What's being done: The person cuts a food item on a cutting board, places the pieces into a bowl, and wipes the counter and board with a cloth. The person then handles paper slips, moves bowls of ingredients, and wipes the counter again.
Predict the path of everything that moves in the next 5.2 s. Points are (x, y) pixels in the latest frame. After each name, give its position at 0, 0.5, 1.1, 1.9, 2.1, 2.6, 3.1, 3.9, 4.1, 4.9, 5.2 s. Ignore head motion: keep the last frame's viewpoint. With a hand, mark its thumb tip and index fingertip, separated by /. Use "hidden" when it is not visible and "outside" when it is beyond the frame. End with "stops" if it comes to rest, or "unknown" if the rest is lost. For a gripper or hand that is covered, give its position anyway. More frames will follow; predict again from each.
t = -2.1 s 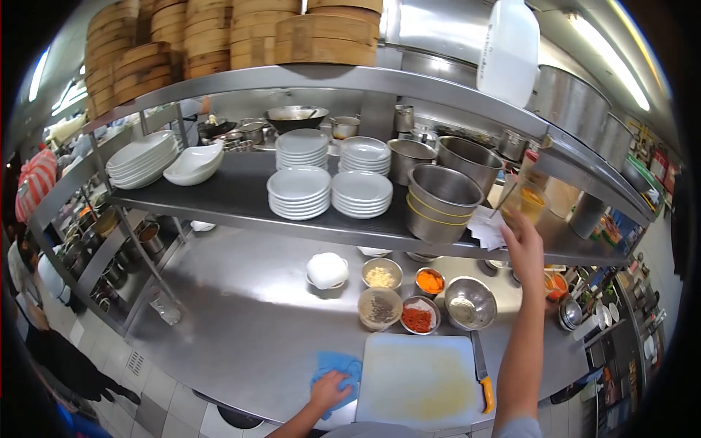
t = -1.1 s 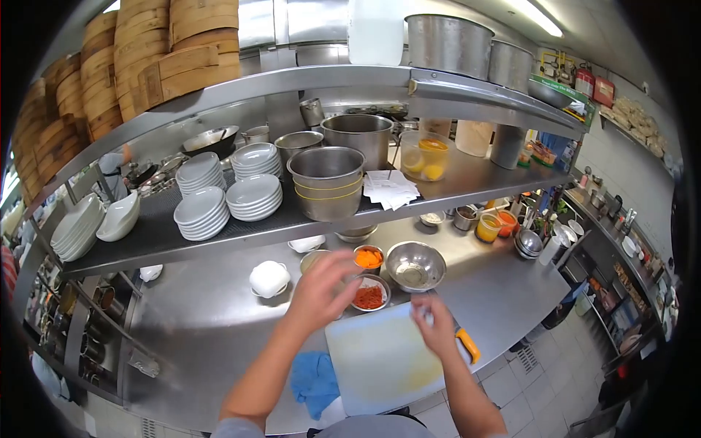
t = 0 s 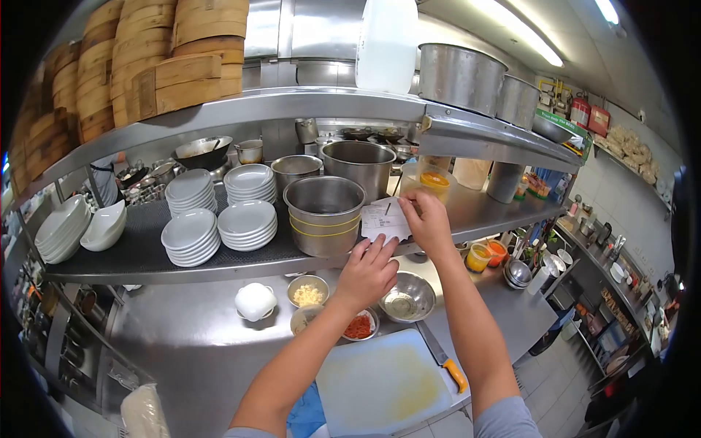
blue cloth: (307, 413) (307, 413) (307, 413) (307, 413) (307, 413) (307, 413) (323, 416) (291, 402) (294, 400) (319, 418) outside
left hand: (394, 271)/(391, 264) (394, 272)/(390, 266) (395, 273)/(392, 266) (394, 272)/(393, 266) (394, 271)/(389, 266) (390, 274)/(386, 267) (328, 381)/(329, 373) (306, 414)/(299, 400) (311, 414)/(302, 398) (323, 419)/(320, 407) outside
right hand: (401, 199)/(406, 196) (391, 230)/(395, 210) (399, 209)/(401, 203) (408, 214)/(403, 209) (403, 231)/(396, 224) (379, 403)/(375, 396) (393, 420)/(391, 408) (350, 430)/(346, 426) (357, 434)/(354, 430) outside outside

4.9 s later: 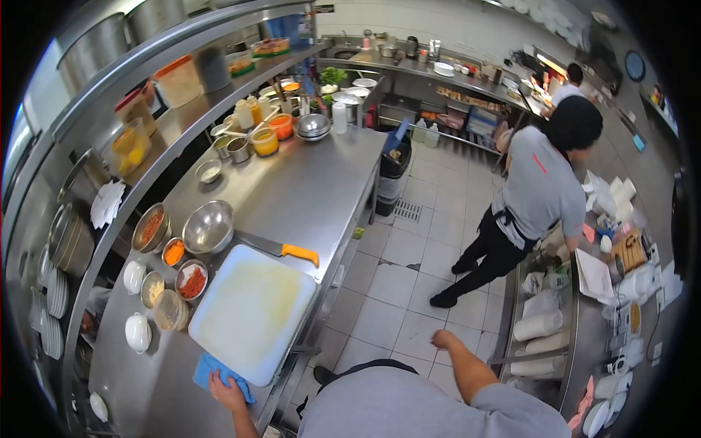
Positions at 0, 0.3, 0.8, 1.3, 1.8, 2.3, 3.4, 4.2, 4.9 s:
blue cloth: (219, 378) (259, 395) (392, 301) (373, 188) (387, 146) (404, 117) (368, 149) (365, 122) (348, 140)
left hand: (228, 375)/(216, 368) (264, 398)/(255, 390) (372, 309)/(371, 298) (368, 218)/(365, 194) (379, 169)/(381, 152) (397, 138)/(395, 124) (366, 158)/(361, 152) (373, 135)/(364, 129) (349, 153)/(344, 144)
right hand: (432, 343)/(433, 341) (463, 353)/(463, 353) (461, 343)/(459, 342) (481, 311)/(480, 313) (474, 261)/(473, 264) (481, 197)/(479, 200) (453, 165)/(454, 168) (449, 166)/(449, 170) (434, 160)/(433, 162)

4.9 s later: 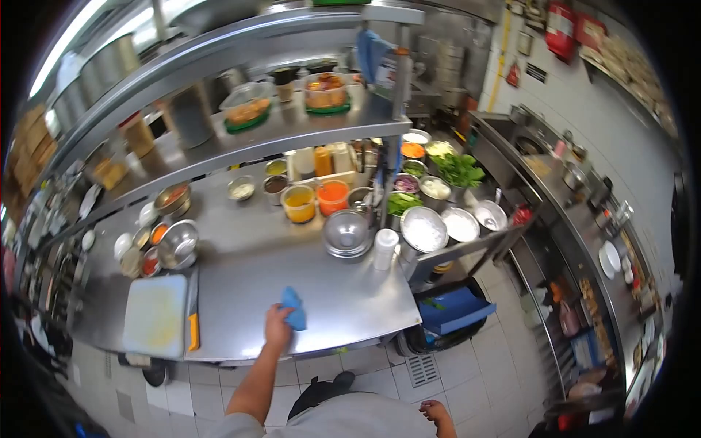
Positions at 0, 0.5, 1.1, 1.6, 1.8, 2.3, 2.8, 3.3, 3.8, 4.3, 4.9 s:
blue cloth: (292, 309) outside outside outside outside outside outside (69, 333) (90, 320) (80, 292) (107, 297)
left hand: (283, 321)/(293, 306) outside outside outside outside outside outside (73, 340)/(69, 335) (92, 326)/(93, 319) (82, 285)/(78, 285) (109, 304)/(110, 296)
right hand: (420, 404)/(421, 402) (406, 379)/(407, 379) (382, 401)/(383, 401) (260, 410)/(262, 407) (223, 421)/(225, 418) (175, 424)/(177, 422) (138, 389)/(142, 388) (101, 357)/(105, 358) (88, 331)/(92, 331) (93, 348)/(98, 348) (99, 366)/(104, 366)

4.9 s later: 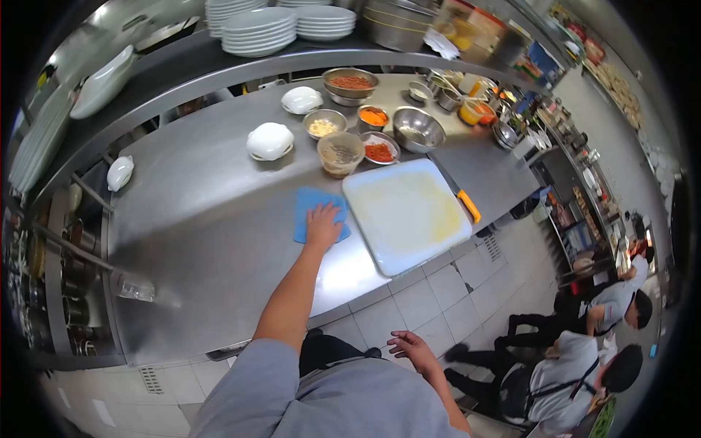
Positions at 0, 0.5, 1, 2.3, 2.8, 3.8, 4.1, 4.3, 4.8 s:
blue cloth: (319, 215) (399, 324) (380, 198) (422, 202) (458, 213) (432, 258) (355, 294) (337, 291) (404, 225)
left hand: (339, 222)/(338, 206) (416, 330)/(423, 321) (404, 208)/(404, 194) (452, 212)/(455, 201) (487, 219)/(488, 215) (456, 262)/(460, 251) (377, 290)/(370, 280) (356, 276)/(345, 272) (367, 164)/(355, 160)
right hand: (396, 337)/(392, 332) (440, 403)/(438, 404) (467, 357)/(465, 354) (472, 339)/(470, 339) (479, 318)/(477, 317) (496, 298)/(494, 297) (492, 290)/(491, 290) (488, 284)/(486, 285) (466, 231)/(463, 224)

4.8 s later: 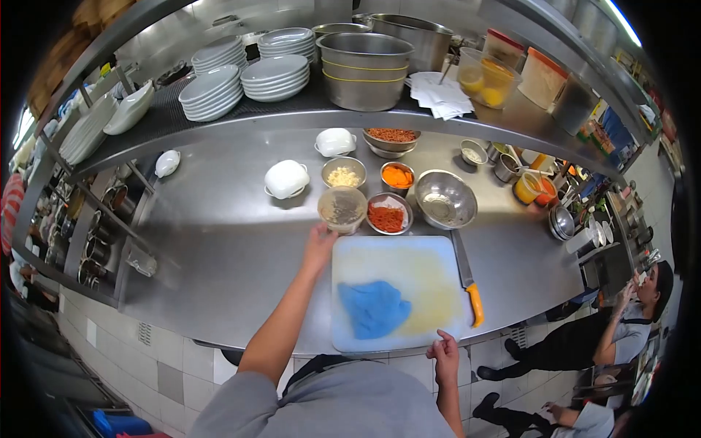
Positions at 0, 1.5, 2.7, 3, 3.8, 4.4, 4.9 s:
blue cloth: (373, 308) (373, 308) (406, 251) (435, 236) (372, 220) (423, 221) (361, 213)
round clear plastic tub of brownish food: (342, 209) (232, 254) hidden hidden hidden hidden hidden
steel bowl of red strips: (388, 216) (370, 214) (245, 244) stops
large steel mixing bowl: (445, 199) (445, 199) (445, 199) (448, 191) (460, 179) stops
left hand: (338, 233)/(333, 224) (220, 265)/(220, 268) (243, 292)/(237, 284) stops
right hand: (434, 340)/(437, 330) (384, 221)/(384, 222) (411, 243)/(407, 231) (438, 218)/(437, 212) (361, 218)/(362, 205) (420, 219)/(423, 214) (362, 200)/(364, 192)

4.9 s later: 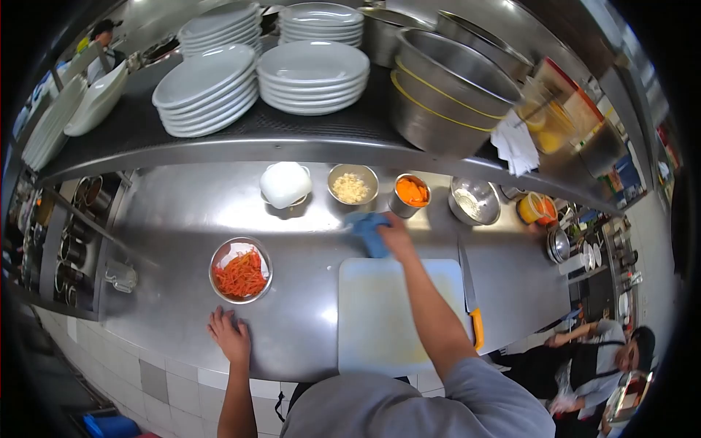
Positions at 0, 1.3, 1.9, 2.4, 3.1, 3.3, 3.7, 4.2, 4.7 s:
blue cloth: (370, 232) (303, 249) (320, 241) (297, 343) (351, 318) (351, 318) (352, 318) (359, 330) (357, 329)
round clear plastic tub of brownish food: hidden hidden hidden hidden (308, 247) (325, 244) (327, 235) (330, 224) (330, 224)
steel bowl of red strips: (241, 270) (241, 270) (241, 270) (240, 272) (303, 220) (323, 218) (340, 217) (419, 236) (446, 238)
small steel bowl of pale yellow pieces: (352, 186) (352, 186) (352, 186) (352, 186) (352, 186) (352, 186) (352, 186) (352, 186) (372, 207)
left hand: (238, 320)/(230, 311) (236, 321)/(226, 311) (236, 321)/(227, 312) (224, 292)/(220, 282) (284, 226)/(285, 222) (303, 219)/(306, 217) (320, 214)/(322, 216) (400, 234)/(398, 231) (399, 241)/(398, 229)
right hand: (379, 223)/(379, 213) (299, 258)/(289, 246) (318, 258)/(313, 245) (300, 343)/(287, 331) (364, 324)/(356, 310) (365, 323)/(357, 310) (368, 324)/(359, 309) stops

